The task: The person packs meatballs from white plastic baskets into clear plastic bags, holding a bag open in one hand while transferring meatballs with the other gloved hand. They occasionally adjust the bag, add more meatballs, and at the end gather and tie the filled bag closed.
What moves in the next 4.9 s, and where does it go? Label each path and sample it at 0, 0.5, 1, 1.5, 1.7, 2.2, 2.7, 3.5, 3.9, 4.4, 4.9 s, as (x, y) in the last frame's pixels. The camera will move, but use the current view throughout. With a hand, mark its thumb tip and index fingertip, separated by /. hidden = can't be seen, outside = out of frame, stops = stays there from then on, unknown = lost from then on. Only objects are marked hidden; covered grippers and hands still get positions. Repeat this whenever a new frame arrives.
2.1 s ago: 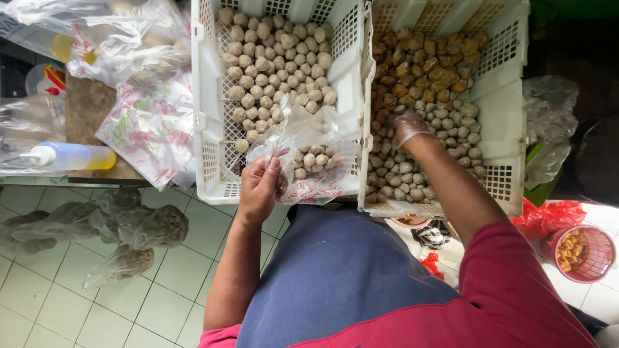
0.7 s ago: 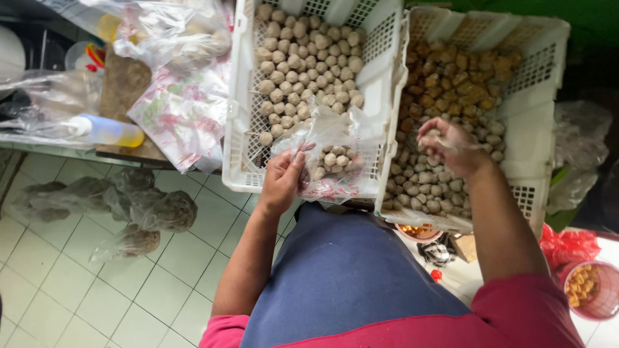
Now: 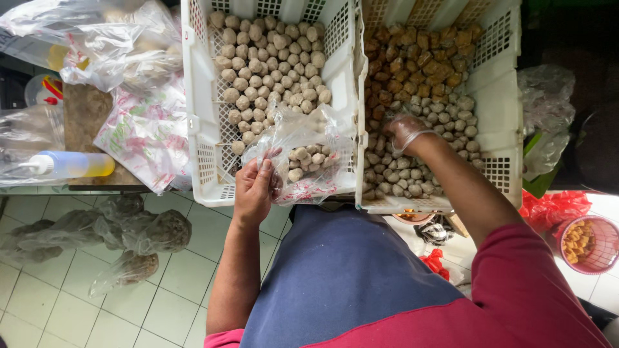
right hand: (391, 137)/(382, 127) (382, 147)/(378, 140) (313, 175)/(309, 164) (418, 145)/(407, 140) (403, 150)/(399, 146) (321, 178)/(315, 178) (417, 122)/(428, 111) (409, 148)/(402, 134) (421, 164)/(406, 155) (353, 160)/(347, 158) (395, 148)/(390, 135)

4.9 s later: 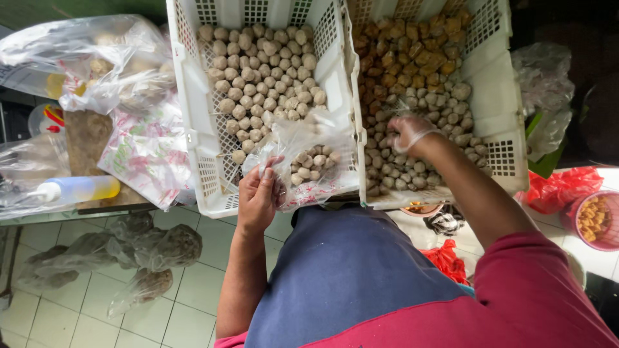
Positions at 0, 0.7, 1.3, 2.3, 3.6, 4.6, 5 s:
right hand: (394, 142)/(388, 129) (369, 153)/(365, 150) (399, 129)/(375, 115) (319, 168)/(306, 154) (373, 129)/(374, 129) (396, 145)/(379, 127) (391, 138)/(385, 133)

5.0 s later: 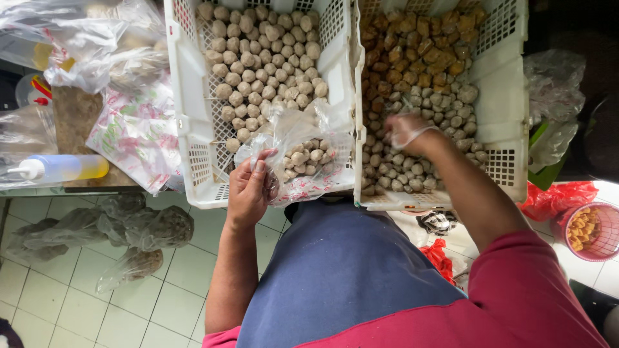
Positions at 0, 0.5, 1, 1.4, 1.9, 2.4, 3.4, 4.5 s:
right hand: (393, 136)/(387, 130) (346, 134)/(339, 128) (388, 135)/(372, 121) (372, 129)/(376, 129) (368, 126)/(364, 123) (414, 133)/(396, 118) (403, 119)/(397, 107) (374, 131)/(370, 123)

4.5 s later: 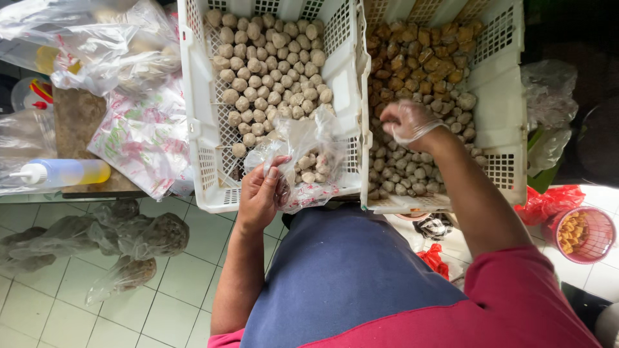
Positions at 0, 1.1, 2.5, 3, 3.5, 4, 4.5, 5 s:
clear plastic bag of meatballs: (302, 159) (306, 161) (301, 147) (307, 151) (292, 137) (287, 134) (294, 156) (309, 157)
left hand: (275, 169)/(288, 159) (274, 170)/(287, 160) (268, 157)/(250, 135) (265, 152)/(268, 143) (245, 97)/(246, 99) (235, 100)/(235, 99) (262, 169)/(269, 164) (271, 158)/(275, 150)
right hand: (378, 137)/(373, 129) (379, 151)/(377, 139) (358, 149)/(361, 115) (375, 140)/(377, 135) (344, 169)/(346, 170) (345, 169)/(346, 168) (312, 157)/(307, 142) (398, 136)/(396, 127)

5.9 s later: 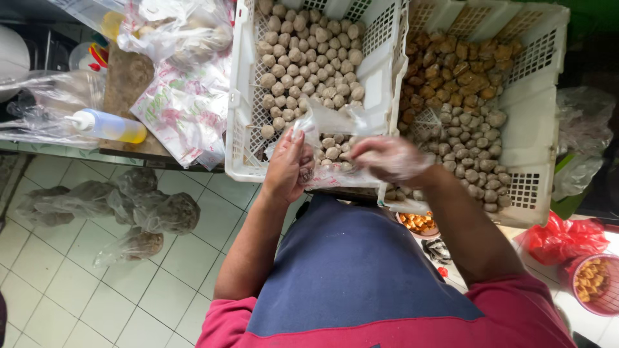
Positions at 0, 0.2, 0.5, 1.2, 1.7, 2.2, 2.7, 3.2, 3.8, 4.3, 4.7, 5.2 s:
left hand: (301, 132)/(307, 133) (299, 135)/(306, 133) (290, 144)/(294, 142) (292, 144)/(296, 141) (290, 145)/(297, 141) (292, 145)/(299, 140) stops
right hand: (358, 154)/(349, 154) (339, 152)/(332, 139) (439, 153)/(435, 146) (419, 147)/(420, 147) (388, 135)/(383, 133) (427, 141)/(423, 138) (379, 131)/(371, 124) (402, 151)/(404, 147) (401, 148)/(395, 140) (399, 146)/(396, 145) (354, 159)/(350, 150) (416, 164)/(404, 156)

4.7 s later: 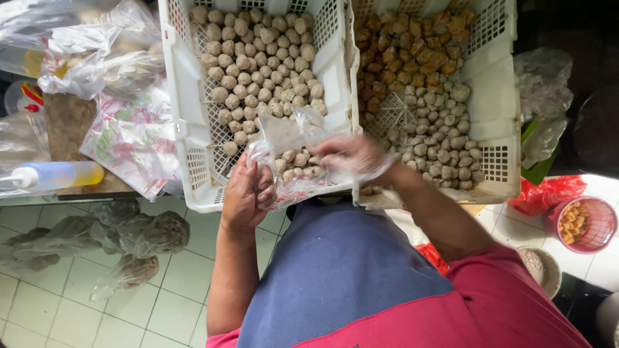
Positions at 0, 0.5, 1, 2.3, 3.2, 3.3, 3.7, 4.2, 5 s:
small grey meatball: hidden hidden hidden hidden (401, 114) (381, 126) hidden hidden hidden
right hand: (323, 159)/(317, 150) (388, 147)/(376, 140) (311, 176)/(307, 166) (338, 134)/(329, 132) (388, 119)/(384, 115) (360, 130)/(358, 127) (373, 122)/(370, 121) (415, 103)/(401, 88) (362, 141)/(356, 143)

